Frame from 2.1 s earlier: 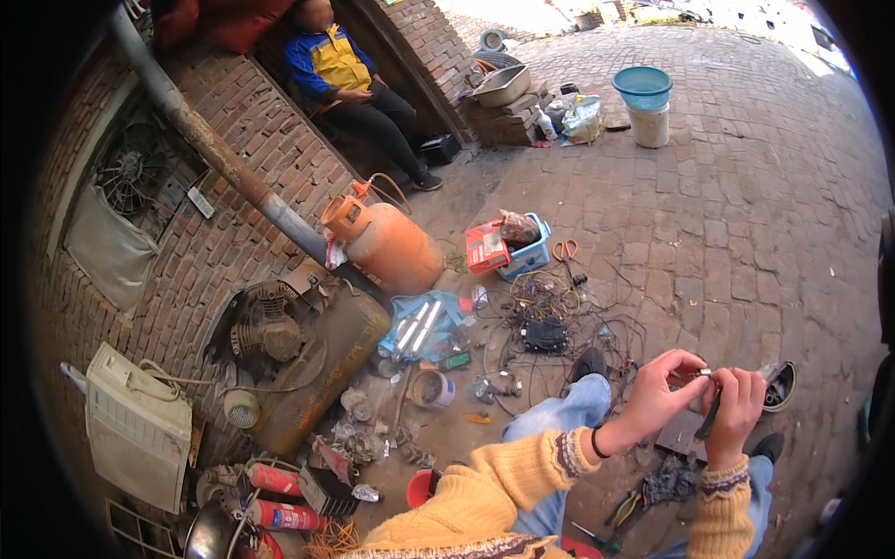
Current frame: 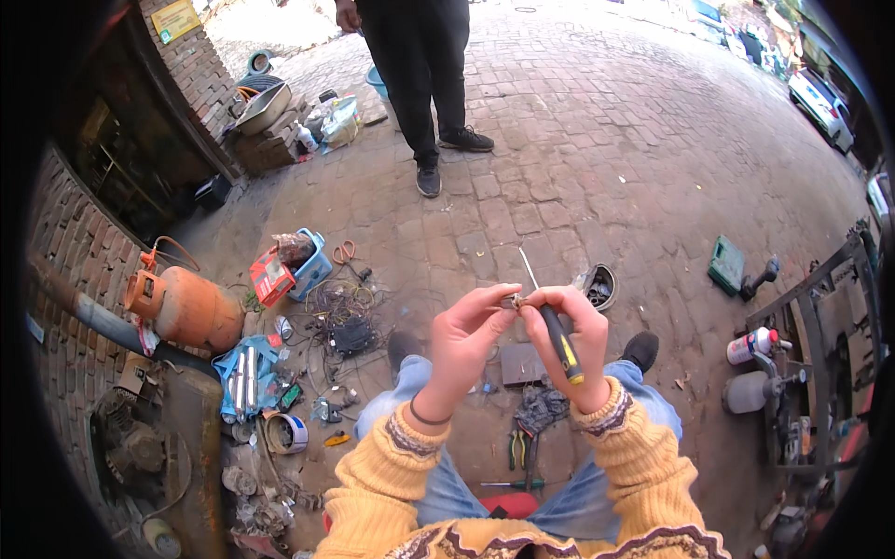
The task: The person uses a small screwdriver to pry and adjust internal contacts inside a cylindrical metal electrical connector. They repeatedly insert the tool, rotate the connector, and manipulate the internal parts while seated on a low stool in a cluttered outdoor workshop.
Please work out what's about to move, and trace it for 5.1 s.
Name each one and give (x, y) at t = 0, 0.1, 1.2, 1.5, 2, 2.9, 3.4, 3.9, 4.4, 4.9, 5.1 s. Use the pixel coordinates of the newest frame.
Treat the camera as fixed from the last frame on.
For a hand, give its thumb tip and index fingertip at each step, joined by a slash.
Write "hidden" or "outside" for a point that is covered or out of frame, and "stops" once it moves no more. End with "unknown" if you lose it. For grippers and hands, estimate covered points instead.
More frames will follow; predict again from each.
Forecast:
small cylindrical metal connector: (512, 300) (510, 301) (519, 305) (509, 301) (511, 302) (519, 318) (516, 326) (528, 346) (519, 344) stops
bent-tip screwdriver with black and yellow handle: (550, 319) (549, 315) (545, 320) (538, 315) (543, 312) (553, 332) (544, 339) (605, 306) (606, 350) (592, 322) (583, 326)
left hand: (508, 314)/(511, 289) (509, 315)/(513, 290) (512, 317)/(516, 293) (506, 313)/(508, 289) (509, 313)/(508, 289) (513, 330)/(515, 304) (509, 339)/(510, 312) (523, 360)/(535, 339) (518, 360)/(529, 336) (518, 361)/(526, 338) (516, 355)/(527, 329)
right hand: (530, 310)/(535, 302) (529, 310)/(534, 301) (528, 314)/(536, 303) (518, 317)/(524, 301) (518, 314)/(518, 302) (538, 320)/(537, 310) (534, 328)/(534, 319) (587, 300)/(583, 294) (597, 353)/(598, 363) (574, 329)/(573, 327) (578, 338)/(566, 328)

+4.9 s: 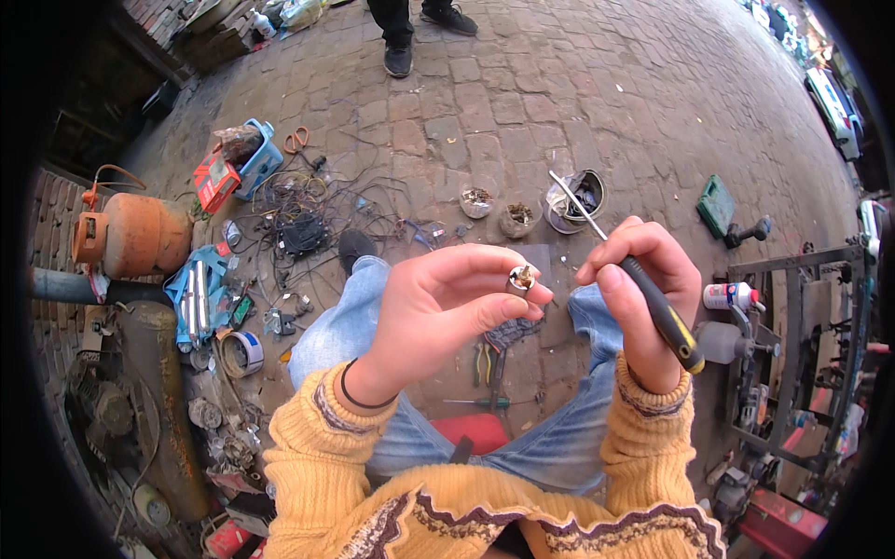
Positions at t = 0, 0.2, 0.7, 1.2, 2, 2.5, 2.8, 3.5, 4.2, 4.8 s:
small cylindrical metal connector: (522, 279) (519, 274) (513, 266) (516, 269) (514, 274) (517, 277) (521, 276) (519, 273) (513, 262) (522, 269)
bent-tip screwdriver with black and yellow handle: (629, 266) (619, 270) (646, 309) (649, 316) (649, 309) (657, 332) (634, 255) (584, 278) (610, 302) (638, 293)
left hand: (517, 305)/(528, 270) (514, 295)/(531, 257) (511, 283)/(527, 247) (513, 290)/(521, 255) (513, 301)/(519, 262) (511, 296)/(526, 263) (512, 300)/(523, 261) (511, 293)/(513, 253) (507, 286)/(512, 246) (514, 295)/(518, 258)
right hand: (602, 270)/(600, 266) (610, 287)/(592, 268) (701, 274)/(642, 330) (692, 296)/(631, 334) (681, 307)/(626, 331) (712, 333)/(644, 353) (603, 271)/(592, 254) (565, 277)/(562, 273) (584, 315)/(585, 313) (706, 246)/(653, 324)

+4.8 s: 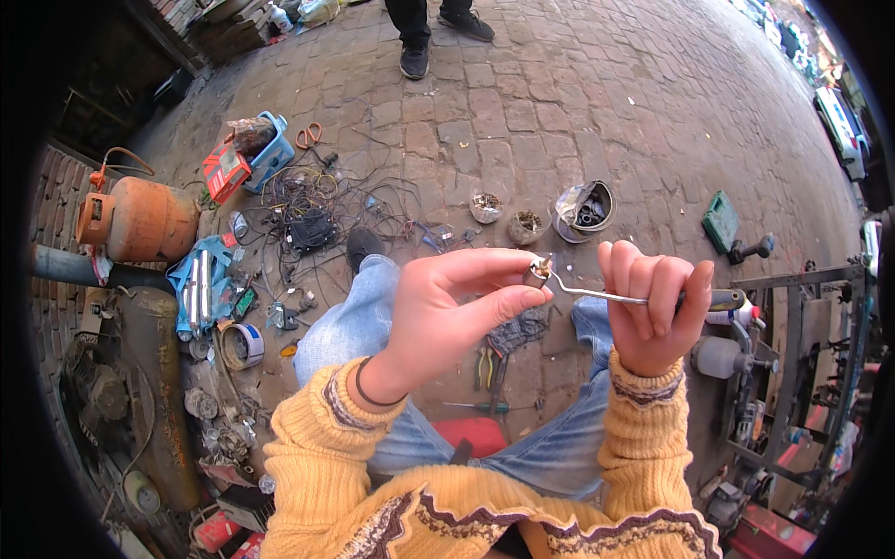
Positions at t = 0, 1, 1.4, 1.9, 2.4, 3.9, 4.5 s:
small cylindrical metal connector: (538, 273) (542, 279) (539, 276) (530, 282) (529, 288) (525, 264) (526, 251)
bent-tip screwdriver with black and yellow handle: (649, 300) (646, 304) (641, 300) (628, 297) (637, 320) (574, 289) (559, 284)
left hand: (530, 298)/(534, 262) (533, 301)/(548, 279) (531, 301)/(540, 274) (529, 308)/(528, 280) (527, 313)/(541, 310) (515, 275)/(522, 249) (517, 265)/(510, 237)
right hand: (714, 258)/(662, 330) (709, 264)/(660, 331) (688, 260)/(650, 327) (672, 241)/(646, 320) (702, 297)/(637, 344) (547, 275)/(558, 264) (542, 271)/(551, 263)

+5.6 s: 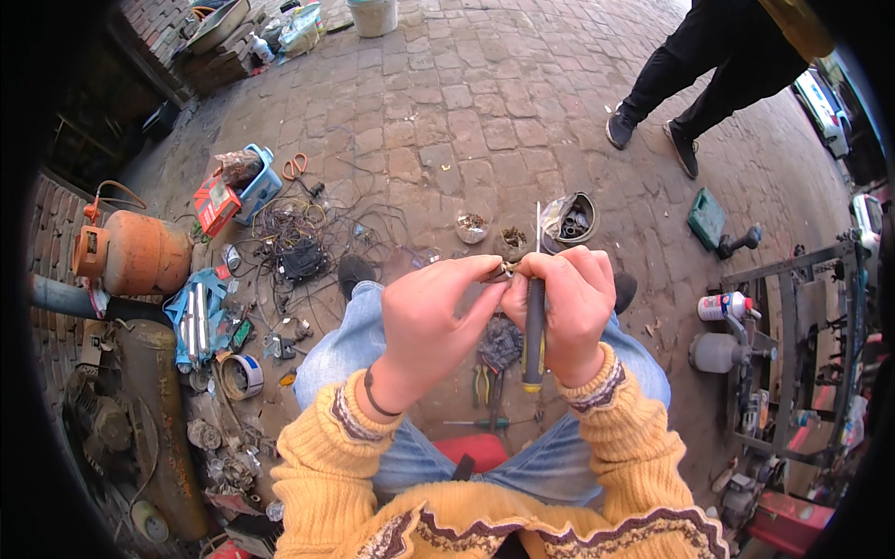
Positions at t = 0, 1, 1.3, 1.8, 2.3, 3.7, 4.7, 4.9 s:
small cylindrical metal connector: (506, 268) (504, 269) (507, 276) (498, 278) (506, 272) (505, 257) (511, 263) (522, 293)
bent-tip screwdriver with black and yellow handle: (537, 293) (560, 284) (568, 285) (551, 288) (550, 288) (550, 282) (546, 283) (619, 244)
left hand: (498, 287)/(493, 260) (495, 288)/(500, 257) (498, 293)/(499, 258) (497, 296)/(500, 259) (496, 282)/(517, 252) (502, 272)/(507, 240) (503, 274)/(509, 244) (506, 286)/(517, 260)
right hand: (523, 281)/(527, 269) (519, 284)/(532, 260) (528, 278)/(536, 268) (520, 280)/(523, 265) (513, 283)/(520, 257) (531, 261)/(531, 245) (530, 261)/(536, 242) (591, 218)/(596, 203)

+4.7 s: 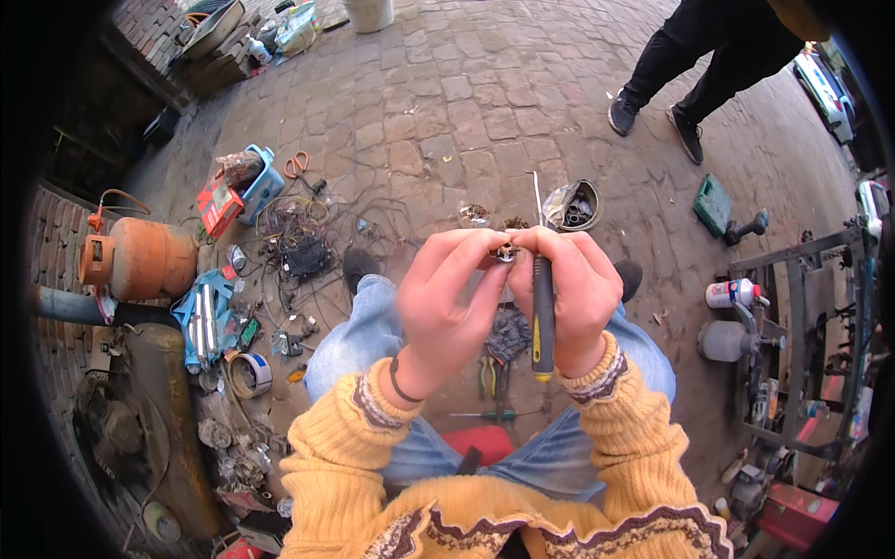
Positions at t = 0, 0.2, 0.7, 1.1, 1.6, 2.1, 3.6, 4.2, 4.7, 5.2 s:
small cylindrical metal connector: (505, 253) (517, 283) (494, 260) (491, 260) (495, 260) (481, 246) (475, 244) (482, 240) (479, 239) (471, 234)
bent-tip screwdriver with black and yellow handle: (541, 273) (617, 231) (625, 273) (628, 285) (617, 305) (581, 335) hidden (548, 337) (563, 321) (565, 301)
left hand: (499, 265)/(502, 234) (501, 277)/(510, 249) (497, 276)/(504, 239) (490, 274)/(495, 236) (492, 276)/(501, 234) (474, 261)/(485, 214) (448, 244)/(476, 230) (459, 251)/(476, 225) (458, 249)/(481, 224) (452, 245)/(476, 222)
right hand: (526, 251)/(529, 231) (587, 205)/(592, 189) (619, 256)/(601, 284) (651, 271)/(623, 312) (614, 309)/(596, 319) (530, 360)/(557, 344) unknown

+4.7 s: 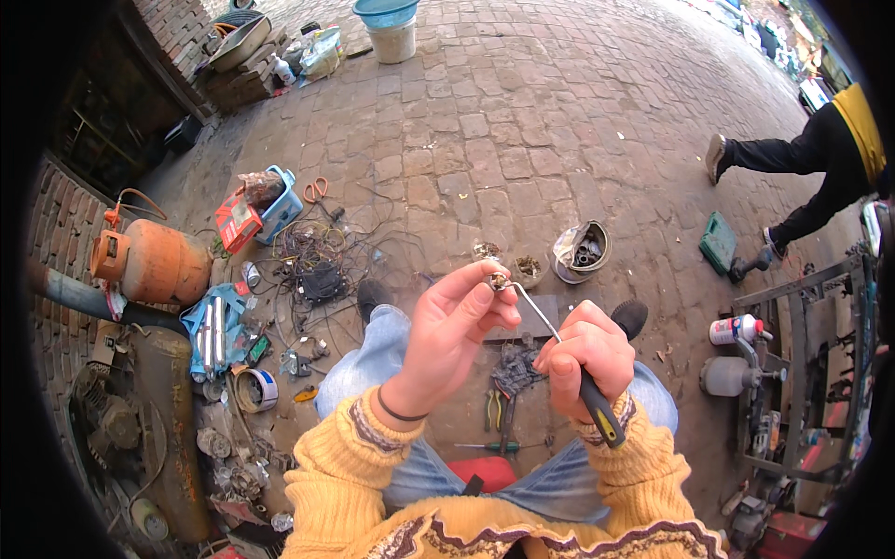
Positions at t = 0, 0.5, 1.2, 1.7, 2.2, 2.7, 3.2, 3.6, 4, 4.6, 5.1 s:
small cylindrical metal connector: (498, 281) (490, 275) (504, 284) (508, 285) (506, 288) (511, 307) (510, 311) (507, 299) (511, 302) (508, 302) (519, 306)
bent-tip screwdriver with black and yellow handle: (571, 356) (573, 339) (603, 340) (575, 361) (560, 364) (548, 367) (531, 366) (535, 370) (538, 370) (551, 369) (579, 314)
left hand: (479, 289)/(500, 267) (474, 284)/(496, 265) (498, 301)/(504, 266) (506, 304)/(505, 271) (507, 310)/(500, 281) (511, 324)/(508, 297) (515, 325)/(508, 301) (508, 314)/(503, 287) (513, 318)/(508, 293) (509, 315)/(511, 291) (520, 316)/(530, 290)
right hand: (547, 359)/(552, 362) (563, 329)/(553, 350) (635, 358)/(561, 334) (556, 390)/(536, 343) (529, 382)/(527, 346) (517, 405)/(512, 364) (485, 395)/(497, 373) (496, 400)/(507, 375) (497, 394)/(512, 374) (522, 401)/(525, 373) (531, 314)/(542, 291)

